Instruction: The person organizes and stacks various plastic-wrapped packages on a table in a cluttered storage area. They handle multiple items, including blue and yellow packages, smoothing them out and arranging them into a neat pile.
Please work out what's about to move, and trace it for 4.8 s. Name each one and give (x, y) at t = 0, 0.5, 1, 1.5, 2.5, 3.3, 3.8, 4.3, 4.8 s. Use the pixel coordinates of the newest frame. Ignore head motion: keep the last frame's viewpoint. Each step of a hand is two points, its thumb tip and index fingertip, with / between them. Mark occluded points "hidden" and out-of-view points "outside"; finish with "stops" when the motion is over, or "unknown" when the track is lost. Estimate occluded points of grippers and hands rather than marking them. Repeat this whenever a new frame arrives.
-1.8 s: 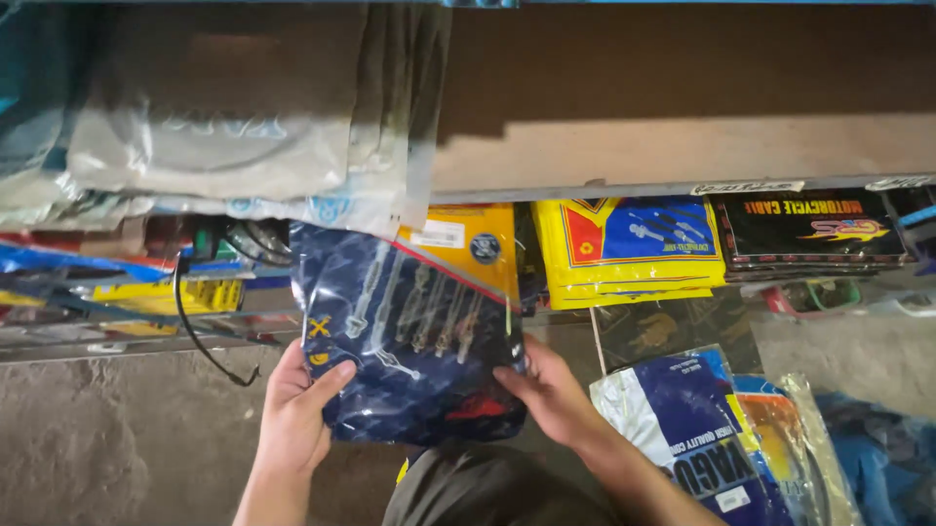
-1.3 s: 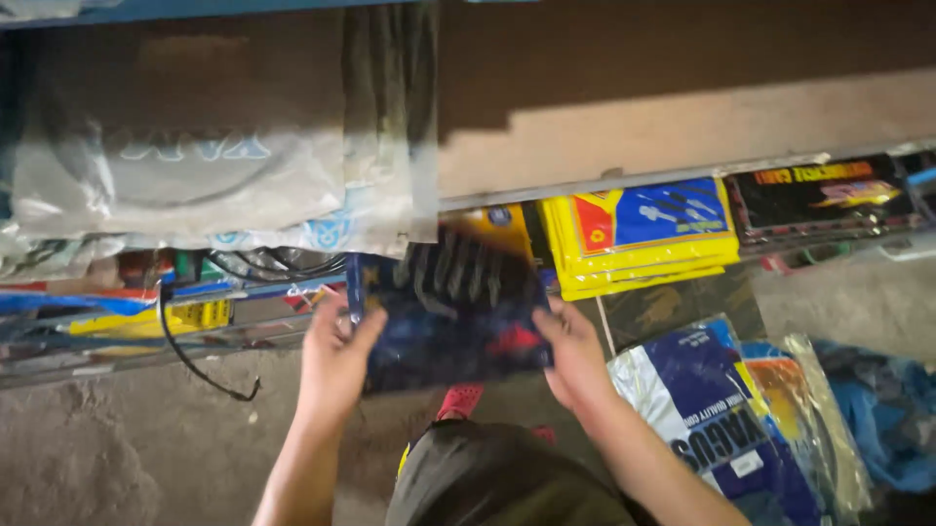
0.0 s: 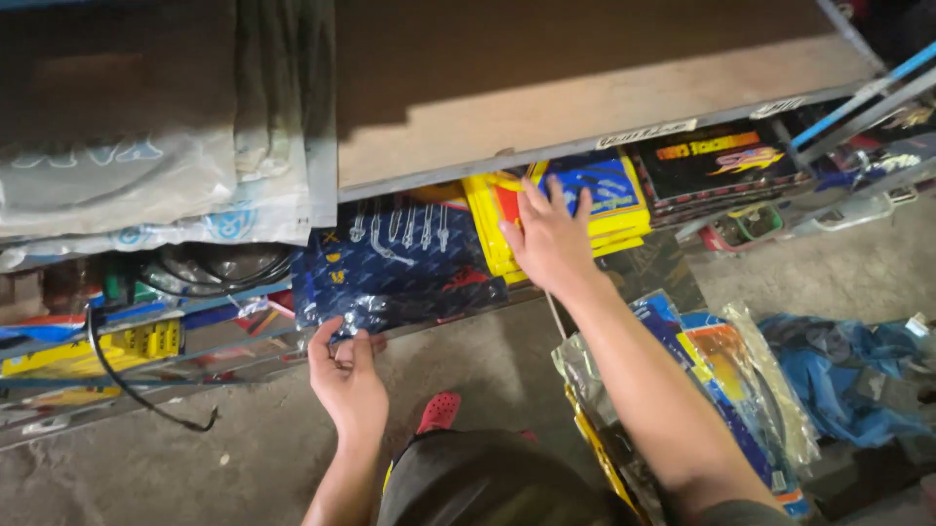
navy and orange cable package: (395, 245) (402, 242) (399, 241) (409, 241) (397, 223) (397, 237) stops
stack of yellow, blue and red packages: (559, 209) (562, 206) (562, 200) (582, 202) (582, 202) (550, 211) (547, 206) (546, 206) (553, 200)
left hand: (362, 339)/(342, 323) (364, 331)/(345, 316) (368, 330)/(350, 314) (367, 329)/(354, 315) (345, 306)/(290, 277) (526, 255)/(501, 234) (506, 244)/(477, 239) (555, 285)/(491, 235) (540, 256)/(522, 223)
right hand: (505, 223)/(523, 189) (624, 245)/(649, 230) (518, 283)/(519, 246) (507, 305)/(498, 317) (487, 267)/(479, 274) (642, 201)/(637, 213) (633, 215)/(629, 218) (632, 220)/(654, 219) (579, 269)/(572, 307)

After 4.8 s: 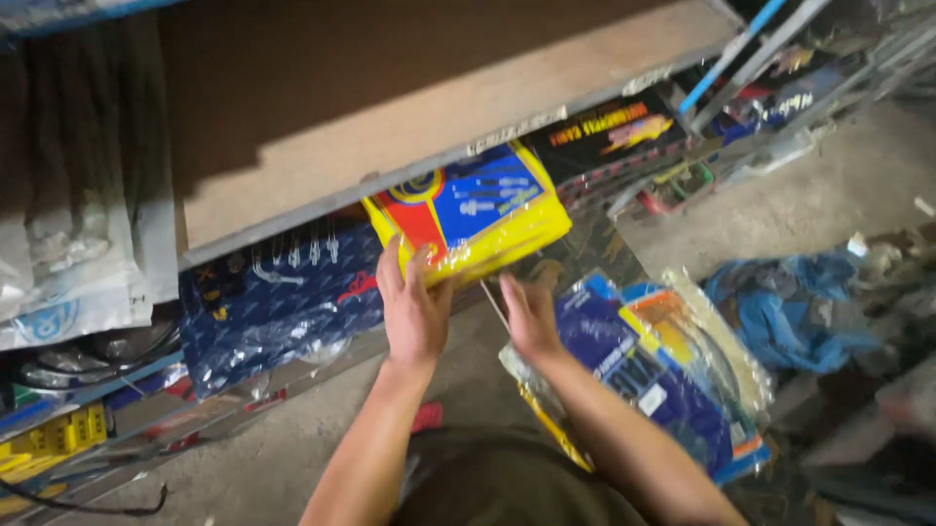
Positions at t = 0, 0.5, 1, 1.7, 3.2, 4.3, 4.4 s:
left hand: (459, 275)/(429, 247) (444, 268)/(404, 250) (448, 274)/(392, 239) (475, 268)/(457, 238) (465, 248)/(469, 243) (473, 274)/(476, 257) (437, 285)/(405, 251)
right hand: (502, 280)/(504, 320) (507, 254)/(510, 281) (552, 206)/(550, 220) (500, 258)/(501, 257) (507, 250)/(504, 249) (542, 250)/(551, 238) (567, 230)/(593, 214)

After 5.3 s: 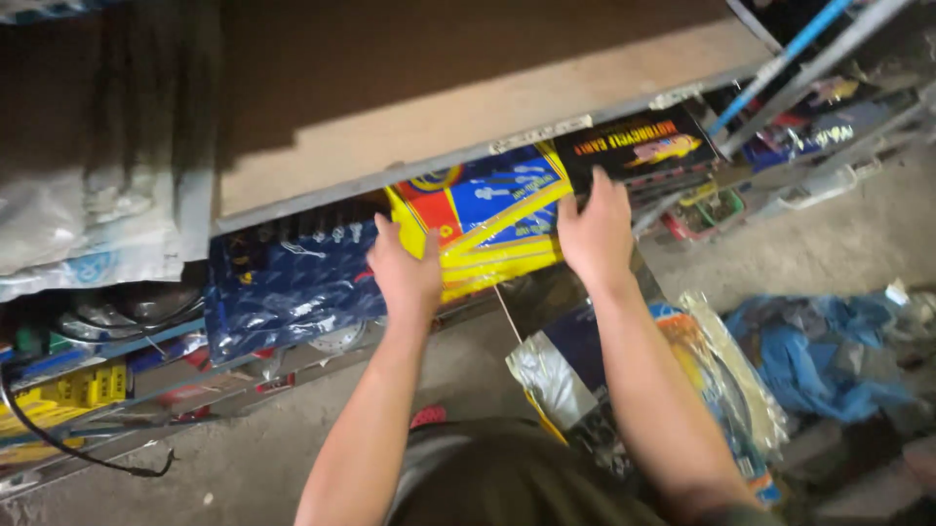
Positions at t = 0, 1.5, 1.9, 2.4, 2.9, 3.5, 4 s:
stack of yellow, blue and red packages: (480, 216) (477, 195) (478, 198) (478, 198) (479, 198) (463, 168) (463, 168)
purple and white Yaguso package: (592, 394) (592, 394) (592, 394) (592, 394) (592, 394) (592, 394) (637, 392)
left hand: (437, 237)/(385, 218) (485, 279)/(428, 216) (444, 278)/(430, 217) (435, 266)/(433, 220) (475, 269)/(452, 220) (514, 277)/(521, 248) (563, 334)/(554, 291)
right hand: (569, 199)/(594, 173) (586, 214)/(600, 223) (545, 230)/(541, 269) (556, 229)/(554, 232) (527, 241)/(526, 246) (534, 264)/(526, 267) (644, 466)/(673, 465)

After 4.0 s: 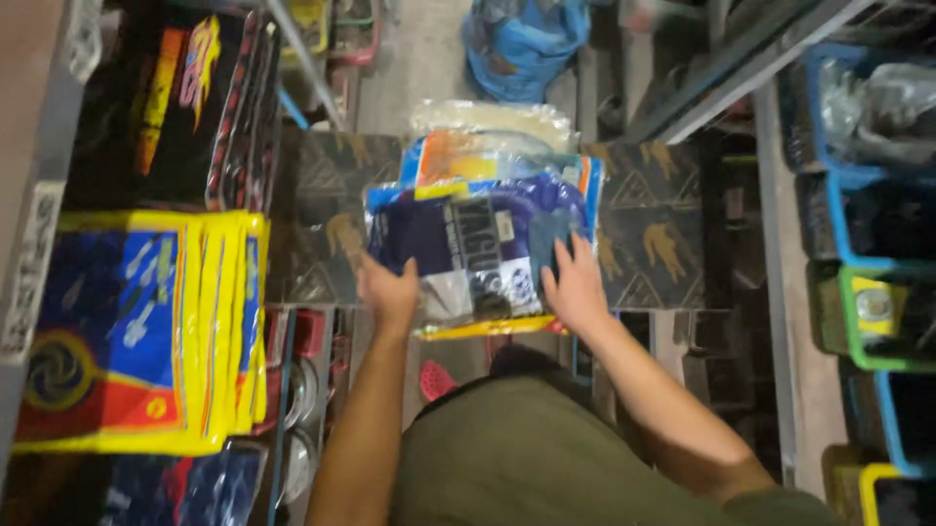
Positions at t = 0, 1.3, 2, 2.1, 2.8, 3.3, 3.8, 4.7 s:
purple and white Yaguso package: (477, 256) (525, 228) (482, 238) (482, 246) (496, 251) (484, 256) (510, 258) (519, 251)
small gray-blue wiping cloth: (553, 243) (581, 176) (407, 253) (408, 252) (413, 245) (461, 192) (571, 232) (484, 191)
left hand: (410, 264)/(363, 253) (426, 230)/(428, 238) (384, 235)/(412, 236) (384, 235)/(414, 234) (389, 236)/(420, 243) (414, 276)/(417, 274) (423, 286)/(422, 285) (422, 281)/(414, 281)
right hand: (547, 270)/(557, 242) (576, 193)/(567, 162) (415, 267)/(400, 237) (441, 245)/(432, 218) (395, 277)/(394, 247) (447, 215)/(446, 196) (561, 255)/(570, 232) (478, 229)/(468, 201)

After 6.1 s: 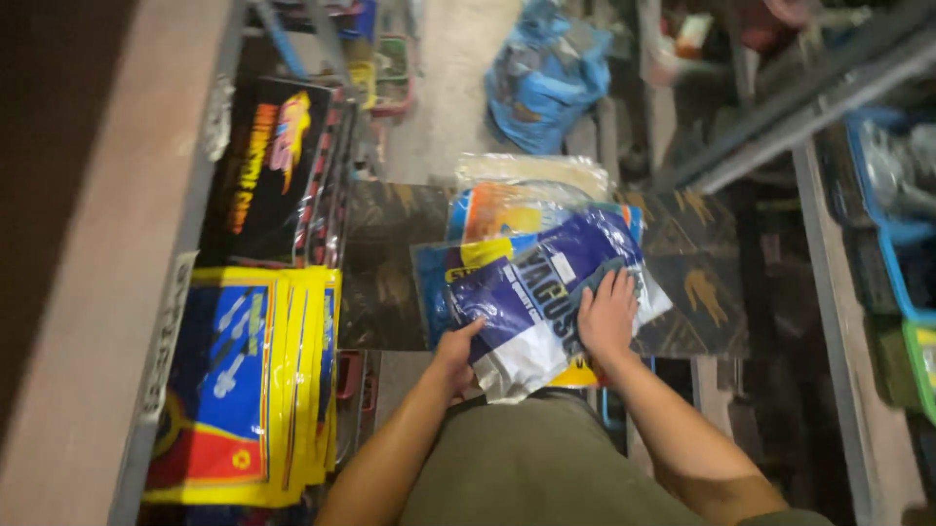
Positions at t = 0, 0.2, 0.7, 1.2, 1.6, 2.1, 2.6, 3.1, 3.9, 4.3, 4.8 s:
purple and white Yaguso package: (550, 300) (540, 303) (537, 292) (550, 321) (558, 314) (562, 305) (560, 299) (557, 305) (551, 314) (552, 285) (548, 275)
small gray-blue wiping cloth: (610, 278) (572, 241) (456, 303) (511, 270) (606, 276) (601, 321) (616, 304) (555, 236) (566, 237) (563, 293) (565, 272)
left hand: (491, 315)/(483, 322) (472, 314)/(470, 324) (459, 333)/(462, 332) (471, 356)/(467, 353) (506, 326)/(490, 341) (504, 309)/(488, 319) (498, 306)/(486, 315) (486, 320)/(476, 332) (488, 344)/(468, 350) (468, 296)/(467, 306) (470, 258)/(465, 264)
right hand: (585, 292)/(612, 272) (554, 263)/(571, 239) (466, 336)/(451, 309) (513, 306)/(500, 279) (590, 300)/(601, 270) (582, 340)/(605, 318) (592, 319)/(617, 301) (543, 265)/(550, 234) (553, 274)/(554, 242) (547, 327)/(554, 282) (551, 289)/(559, 267)

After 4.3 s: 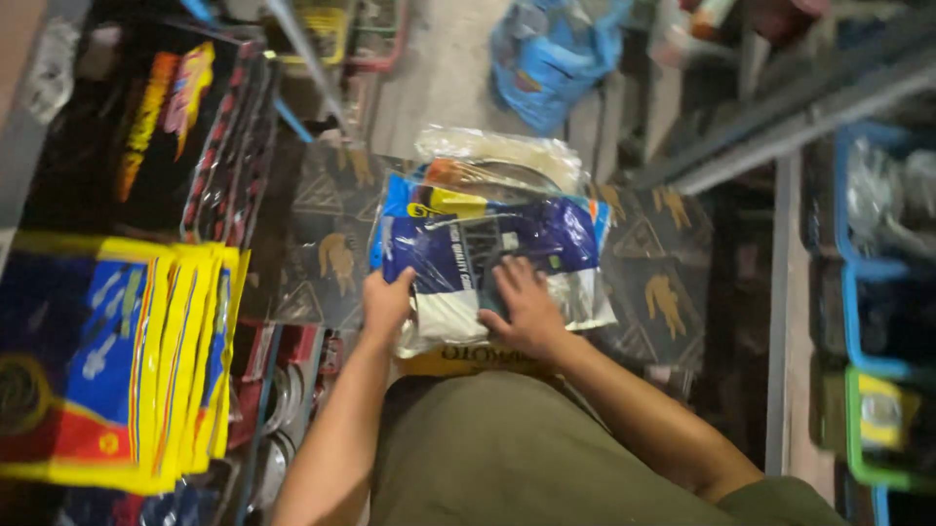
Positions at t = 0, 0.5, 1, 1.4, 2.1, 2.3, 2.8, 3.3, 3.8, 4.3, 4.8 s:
purple and white Yaguso package: (494, 273) (485, 263) (494, 297) (495, 284) (503, 281) (506, 282) (485, 281) (487, 277) (487, 288) (481, 289) (465, 289)
small gray-blue wiping cloth: (503, 283) (503, 262) (552, 248) (525, 229) (547, 229) (541, 225) (463, 240) (468, 229) (473, 219) (477, 208) (370, 251)
left hand: (406, 271)/(405, 281) (407, 233)/(404, 238) (421, 310)/(414, 312) (430, 272)/(428, 286) (422, 281)/(421, 284) (425, 287)/(423, 293) (403, 286)/(401, 291) (401, 265)/(406, 270) (386, 263)/(401, 280) (372, 272)/(390, 285) (369, 292)/(386, 297)
right hand: (480, 316)/(497, 270) (483, 278)/(501, 256) (516, 276)/(543, 247) (509, 251)/(520, 223) (527, 252)/(530, 226) (521, 249)/(529, 218) (451, 259)/(453, 229) (429, 289)/(439, 254) (458, 263)/(467, 228) (456, 237)/(468, 210) (372, 284)/(356, 251)

